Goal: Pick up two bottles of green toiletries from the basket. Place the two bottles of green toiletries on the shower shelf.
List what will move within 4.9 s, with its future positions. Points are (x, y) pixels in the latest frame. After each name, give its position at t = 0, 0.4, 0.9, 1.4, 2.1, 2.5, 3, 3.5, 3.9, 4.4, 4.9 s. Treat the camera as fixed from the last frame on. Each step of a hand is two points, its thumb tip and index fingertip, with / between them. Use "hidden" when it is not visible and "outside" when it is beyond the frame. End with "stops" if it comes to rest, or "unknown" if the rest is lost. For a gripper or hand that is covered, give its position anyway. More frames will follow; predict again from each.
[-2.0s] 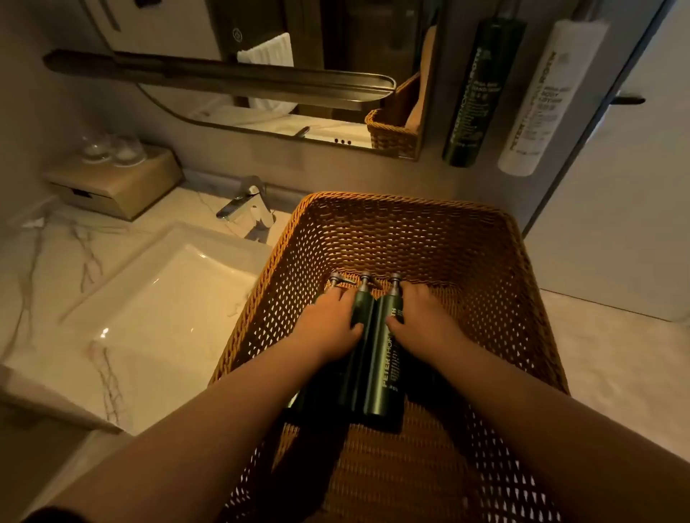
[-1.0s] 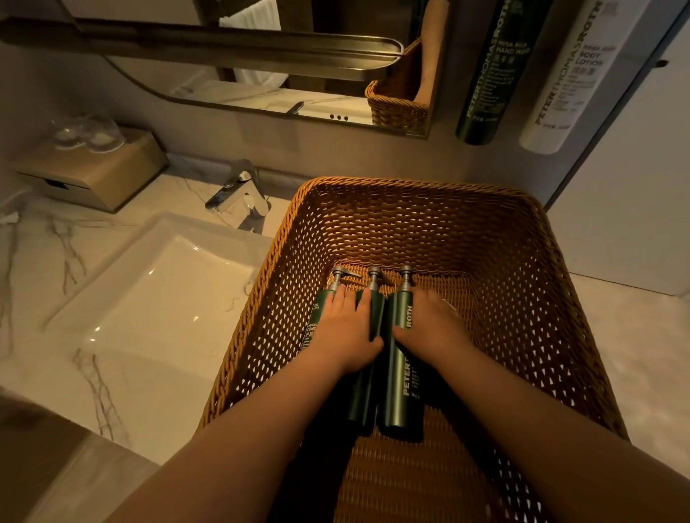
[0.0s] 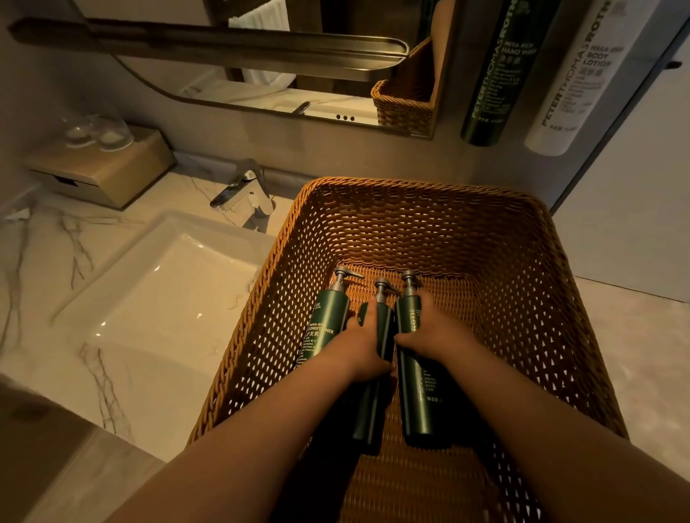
dark green pump bottle: (371, 374) (376, 365) (359, 317) (270, 376) hidden hidden hidden hidden hidden hidden hidden
dark green Peter Thomas Roth pump bottle: (417, 367) (417, 360) (403, 316) (349, 339) hidden hidden hidden hidden hidden hidden hidden
left hand: (392, 367)/(372, 291) (397, 353)/(370, 281) (381, 307)/(340, 224) (315, 352)/(209, 233) unknown
right hand: (392, 339)/(411, 291) (393, 334)/(413, 291) (381, 290)/(403, 228) (313, 314)/(333, 198) unknown

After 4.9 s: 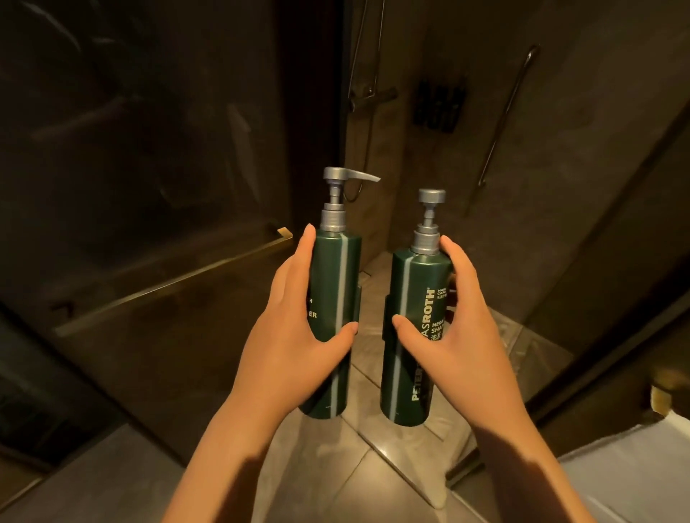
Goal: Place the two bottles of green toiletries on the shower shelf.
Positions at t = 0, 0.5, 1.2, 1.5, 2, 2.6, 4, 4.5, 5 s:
dark green pump bottle: (331, 321) (417, 191) (440, 143) (434, 107) (402, 84) (350, 39) (298, 40) (295, 42) (289, 45)
dark green Peter Thomas Roth pump bottle: (415, 333) (467, 202) (476, 147) (463, 110) (426, 89) (370, 46) (315, 42) (312, 42) (306, 43)
left hand: (361, 329)/(307, 230) (434, 201)/(409, 126) (450, 154)/(436, 100) (442, 118)/(429, 71) (412, 90)/(400, 43) (369, 37)/outside (317, 30)/outside (316, 37)/outside (317, 75)/(313, 44)
right hand: (391, 320)/(443, 237) (449, 198)/(485, 142) (463, 148)/(489, 107) (452, 111)/(474, 72) (418, 85)/(436, 49) (376, 36)/outside (327, 26)/outside (324, 30)/outside (332, 69)/(331, 45)

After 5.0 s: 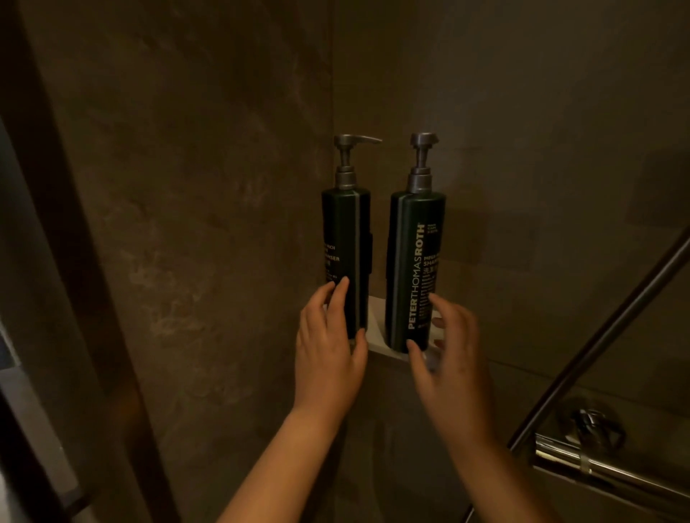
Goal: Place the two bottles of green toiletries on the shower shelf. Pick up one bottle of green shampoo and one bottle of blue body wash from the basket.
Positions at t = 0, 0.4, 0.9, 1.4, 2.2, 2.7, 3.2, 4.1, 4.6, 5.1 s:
dark green pump bottle: (347, 262) (345, 256) (338, 249) (334, 245) (333, 242) (332, 246) (332, 246) hidden hidden hidden
dark green Peter Thomas Roth pump bottle: (414, 267) (404, 264) (388, 256) (378, 249) (375, 243) (375, 250) (375, 250) hidden hidden hidden
left hand: (359, 332)/(341, 278) (356, 325)/(341, 274) (349, 309)/(333, 259) (342, 301)/(327, 260) (343, 307)/(327, 272) (304, 388)/(296, 343) outside unknown
right hand: (408, 341)/(430, 293) (399, 329)/(420, 292) (386, 309)/(406, 280) (376, 298)/(394, 275) (373, 299)/(388, 270) (330, 385)/(331, 338) outside outside outside outside

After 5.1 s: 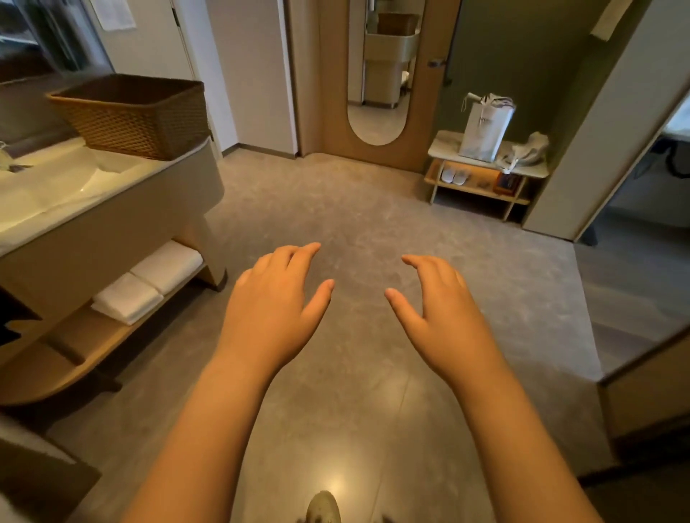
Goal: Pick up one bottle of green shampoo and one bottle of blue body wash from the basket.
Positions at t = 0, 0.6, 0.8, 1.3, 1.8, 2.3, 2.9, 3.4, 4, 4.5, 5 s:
green conditioner pump bottle: hidden hidden hidden hidden hidden (137, 116) (137, 116) (137, 116) (137, 116) (135, 132) (130, 141)
left hand: (329, 279)/(317, 244) (267, 185)/(260, 177) (255, 168)/(247, 162) (278, 107)/(265, 103) (260, 105)/(251, 101) (210, 70)/(201, 68) (164, 82)/(151, 80) (138, 72)/(121, 69) (124, 96)/(104, 90) (126, 117)/(103, 111) (133, 133)/(111, 127)
right hand: (388, 288)/(400, 252) (310, 183)/(320, 169) (293, 169)/(303, 156) (301, 110)/(305, 100) (283, 110)/(285, 101) (232, 80)/(233, 68) (183, 84)/(180, 76) (153, 69)/(145, 63) (139, 84)/(129, 78) (148, 110)/(138, 101) (159, 122)/(147, 114)

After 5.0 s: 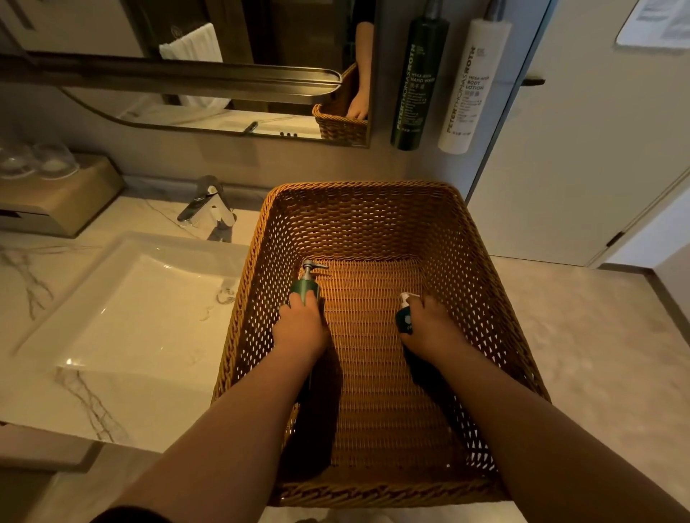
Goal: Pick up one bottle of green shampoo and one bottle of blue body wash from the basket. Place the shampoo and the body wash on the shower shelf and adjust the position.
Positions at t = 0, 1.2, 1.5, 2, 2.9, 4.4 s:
green conditioner pump bottle: (301, 334) (330, 338) (331, 335) (330, 338) (313, 313) hidden
blue bottle with white pump: (415, 340) (406, 344) (408, 344) (402, 337) (382, 292) hidden
left hand: (323, 322)/(307, 286) (344, 352)/(326, 292) (349, 359)/(327, 295) (343, 355)/(317, 290) (342, 319)/(285, 245) unknown
right hand: (398, 332)/(409, 292) (396, 347)/(401, 299) (393, 353)/(407, 299) (392, 346)/(400, 297) (363, 304)/(375, 237) unknown

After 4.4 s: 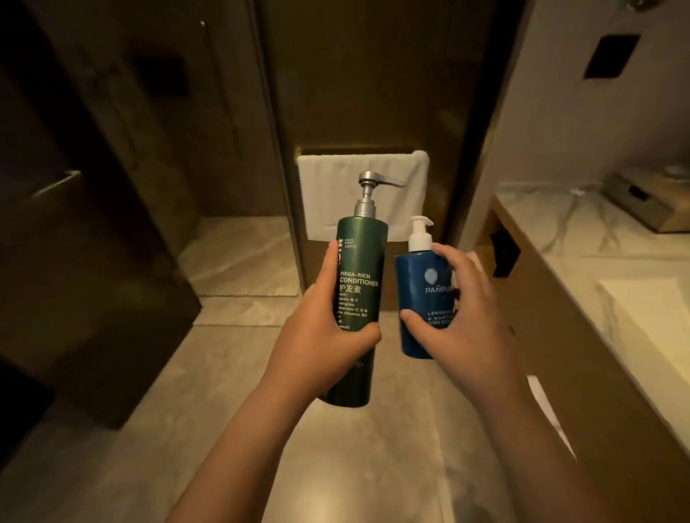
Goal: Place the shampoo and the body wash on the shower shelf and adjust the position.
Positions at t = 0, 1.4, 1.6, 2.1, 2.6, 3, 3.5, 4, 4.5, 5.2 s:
green conditioner pump bottle: (355, 307) (244, 180) (216, 183) (142, 152) (130, 144) (135, 120) (140, 104) (123, 86) (125, 84) (110, 69)
blue bottle with white pump: (426, 303) (282, 167) (253, 168) (177, 140) (164, 138) (160, 116) (165, 103) (146, 86) (145, 85) (123, 66)
left hand: (386, 330)/(340, 232) (264, 187)/(212, 143) (236, 190)/(182, 149) (161, 158)/(108, 125) (146, 148)/(103, 123) (150, 124)/(109, 100) (153, 107)/(117, 88) (134, 90)/(102, 72) (135, 88)/(106, 71) (120, 72)/(88, 56)
right hand: (399, 313)/(434, 245) (271, 180)/(274, 138) (244, 182)/(243, 141) (171, 150)/(166, 118) (158, 147)/(157, 121) (156, 124)/(151, 99) (161, 109)/(156, 88) (143, 92)/(139, 72) (143, 91)/(138, 73) (123, 73)/(113, 54)

